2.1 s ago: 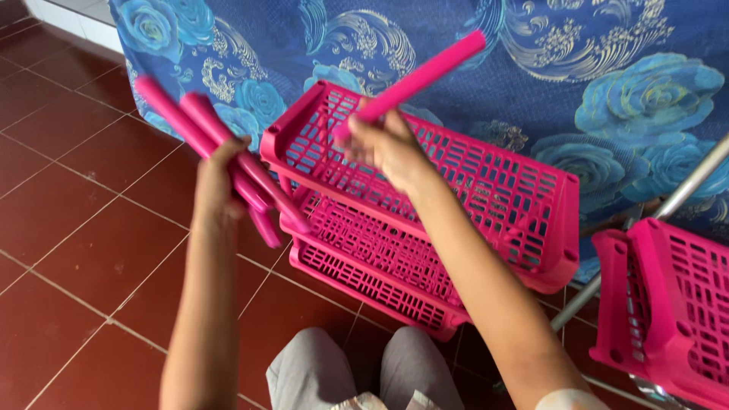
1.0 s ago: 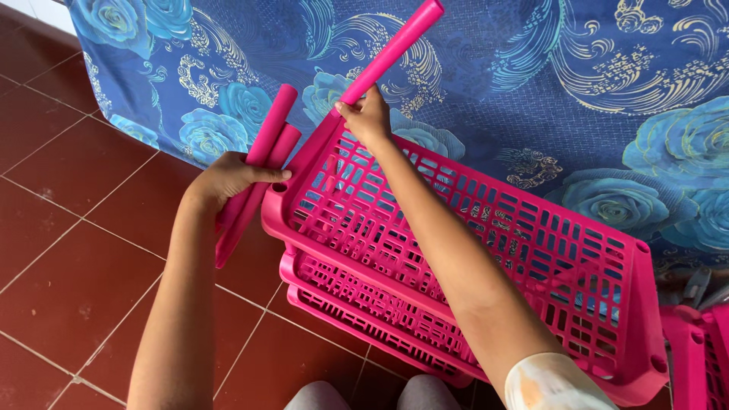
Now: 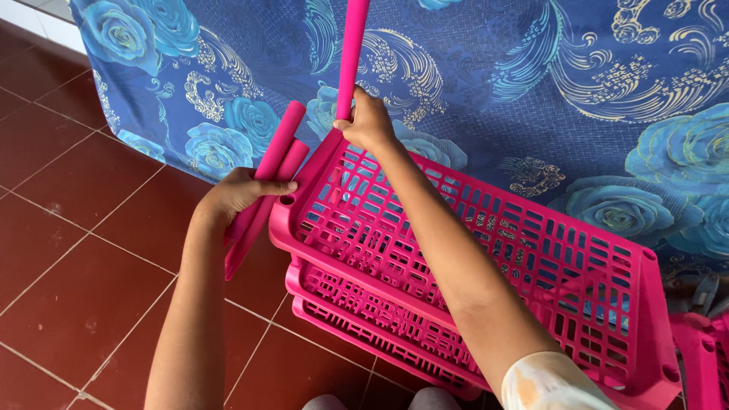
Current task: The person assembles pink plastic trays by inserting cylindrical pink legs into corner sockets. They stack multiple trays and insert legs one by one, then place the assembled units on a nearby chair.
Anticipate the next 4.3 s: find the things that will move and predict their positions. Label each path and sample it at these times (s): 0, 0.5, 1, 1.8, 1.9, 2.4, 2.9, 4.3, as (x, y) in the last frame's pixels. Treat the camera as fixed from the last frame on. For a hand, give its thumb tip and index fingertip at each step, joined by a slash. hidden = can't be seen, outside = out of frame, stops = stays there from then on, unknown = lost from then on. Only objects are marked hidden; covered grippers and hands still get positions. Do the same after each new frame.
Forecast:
pink plastic leg: (352, 48) (360, 51) (352, 53) (335, 65) stops
pink plastic leg: (268, 169) (271, 170) (270, 170) (232, 197) (226, 203) (285, 114) (308, 113) (270, 125)
pink plastic leg: hidden hidden hidden (190, 152) (179, 155) (216, 185) (232, 195) (236, 200)
pink plastic leg: (265, 207) (267, 209) (266, 208) (228, 199) (224, 196) (227, 222) (244, 226) (250, 233)
left hand: (296, 189)/(287, 183) (298, 190)/(290, 182) (297, 190)/(288, 183) (225, 136)/(230, 144) (219, 140)/(227, 149) (260, 199)/(245, 188) (273, 204)/(262, 199) (275, 210)/(268, 209)
right hand: (337, 123)/(344, 96) (339, 127)/(344, 102) (340, 127)/(345, 110) (260, 199)/(265, 212) (256, 223)/(265, 225) (278, 165)/(283, 140) (281, 161)/(283, 147) (279, 192)/(270, 169)

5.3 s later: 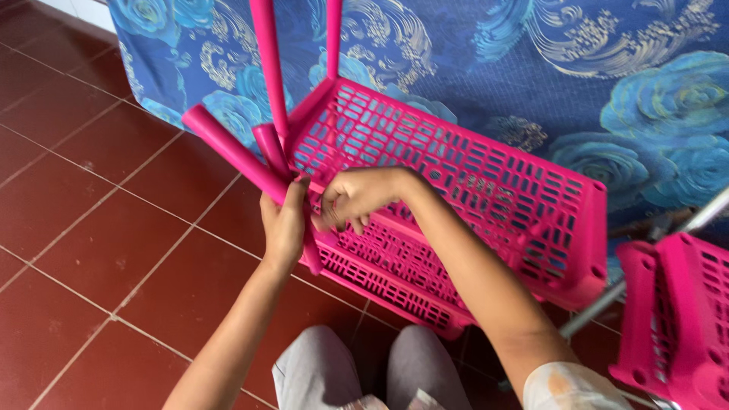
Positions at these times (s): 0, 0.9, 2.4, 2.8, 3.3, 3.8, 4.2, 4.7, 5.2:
pink plastic leg: (251, 167) outside (676, 123) (676, 125) (666, 125) (671, 125) (706, 156) stops
pink plastic leg: (288, 196) (446, 189) (481, 159) (480, 159) (480, 162) (478, 160) (510, 184) (603, 214) (677, 254)
left hand: (302, 181)/(302, 176) (468, 162)/(460, 167) (500, 196)/(463, 143) (499, 197)/(461, 144) (498, 199)/(461, 152) (495, 198)/(459, 151) (516, 158)/(518, 169) (561, 206)/(573, 203) (518, 299)/(537, 247)
right hand: (326, 221)/(333, 221) (589, 172)/(602, 165) (568, 178)/(586, 164) (565, 177)/(583, 166) (562, 178)/(576, 167) (565, 179)/(579, 172) (596, 196)/(578, 199) (560, 284)/(547, 272) (557, 248)/(574, 237)

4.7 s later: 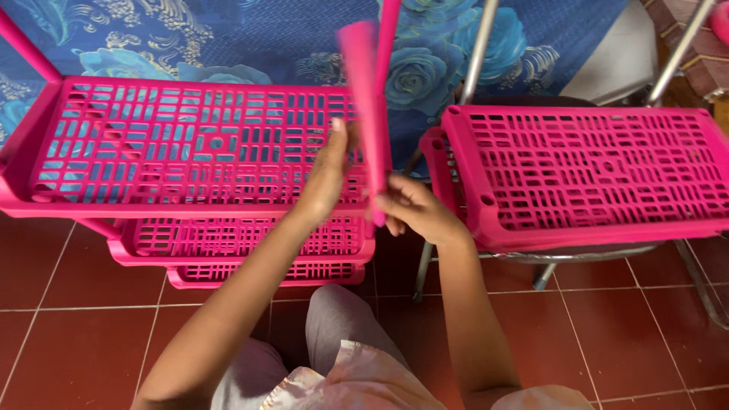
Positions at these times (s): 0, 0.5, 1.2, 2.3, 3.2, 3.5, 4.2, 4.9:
pink plastic leg: (369, 123) (465, 131) (395, 102) (404, 103) (398, 106) stops
pink slotted plastic tray: (604, 170) (604, 170) (604, 170) (604, 170) (604, 170) (615, 184) (620, 188) outside
left hand: (341, 131)/(364, 124) (367, 230)/(368, 175) (366, 231)/(369, 178) (369, 231)/(369, 180) (409, 259)/(401, 250) (431, 261)/(419, 231) (493, 223)/(467, 218) (553, 291)/(535, 263)
right hand: (378, 201)/(370, 195) (385, 169)/(397, 152) (379, 178)/(380, 163) (372, 177)/(387, 159) (475, 213)/(495, 189) (447, 230)/(480, 196) (467, 250)/(493, 229) (517, 340)/(551, 300)

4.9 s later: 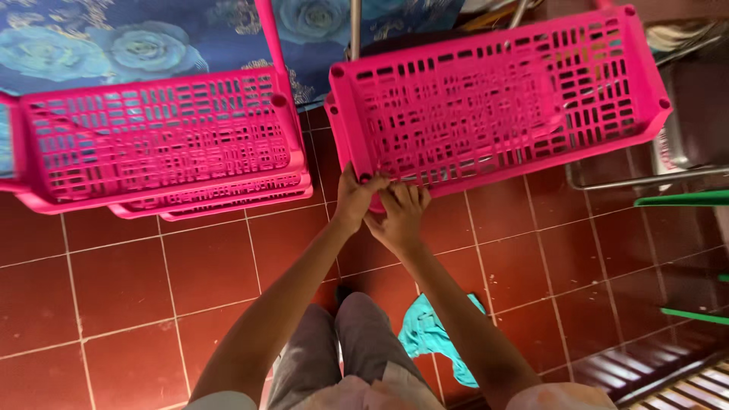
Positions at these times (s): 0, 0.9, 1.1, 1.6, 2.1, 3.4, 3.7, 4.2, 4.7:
pink slotted plastic tray: (501, 105) (298, 181) (161, 147) (92, 153) (77, 120) (80, 133) (81, 134) (86, 128) (92, 130)
left hand: (384, 178)/(376, 161) (73, 283)/(78, 243) outside (69, 229)/(92, 220) (120, 195)/(125, 192) (128, 214)/(117, 204) (131, 215)/(120, 203) (129, 205)/(118, 191) (133, 208)/(117, 193)
right hand: (363, 211)/(377, 184) (506, 176)/(512, 157) (432, 150)/(447, 123) (289, 118)/(306, 85) (262, 77)/(277, 49) (269, 52)/(259, 27) (267, 44)/(260, 19) (272, 45)/(267, 18) (274, 50)/(263, 20)

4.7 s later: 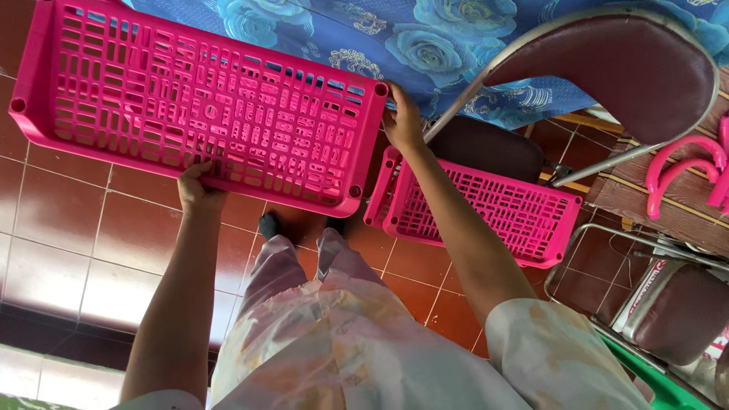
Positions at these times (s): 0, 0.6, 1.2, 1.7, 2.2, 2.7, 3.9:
pink slotted plastic tray: (210, 110) (209, 110) (215, 111) (209, 110) (207, 114) (210, 110) (253, 127)
left hand: (209, 165)/(199, 143) (208, 162)/(208, 153) (213, 163)/(209, 154) (209, 164)/(205, 155) (208, 167)/(200, 154) (273, 186)/(286, 184) (369, 209)/(371, 206)
right hand: (377, 106)/(382, 81) (378, 101)/(378, 84) (378, 105)/(383, 79) (376, 98)/(375, 73) (370, 100)/(377, 85) (380, 117)/(385, 90) (379, 206)/(377, 185)

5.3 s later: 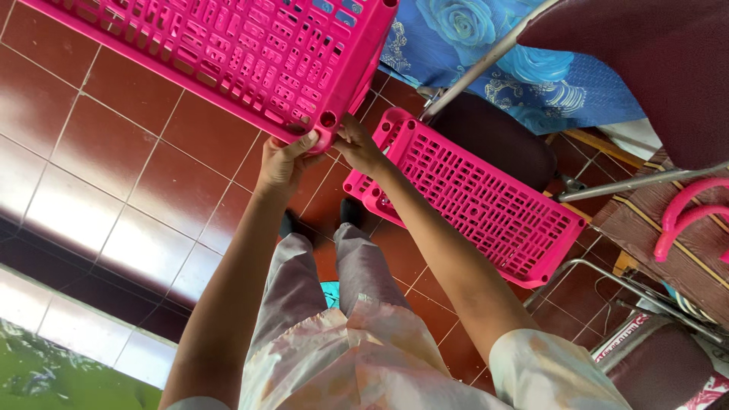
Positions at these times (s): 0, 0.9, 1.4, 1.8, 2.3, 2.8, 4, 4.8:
pink slotted plastic tray: (216, 28) (223, 36) (229, 42) (234, 47) (229, 44) (209, 21) (196, 3) (198, 10)
left hand: (312, 134)/(310, 123) (303, 131)/(312, 133) (300, 125)/(306, 126) (298, 121)/(306, 125) (301, 124)/(305, 125) (312, 136)/(269, 133) (350, 141)/(338, 109) (267, 133)/(268, 117)
right hand: (323, 141)/(320, 113) (342, 144)/(334, 117) (338, 149)/(331, 127) (339, 146)/(335, 123) (354, 129)/(333, 127) (350, 121)/(347, 111) (394, 21)/(388, 26) (407, 10)/(402, 16)

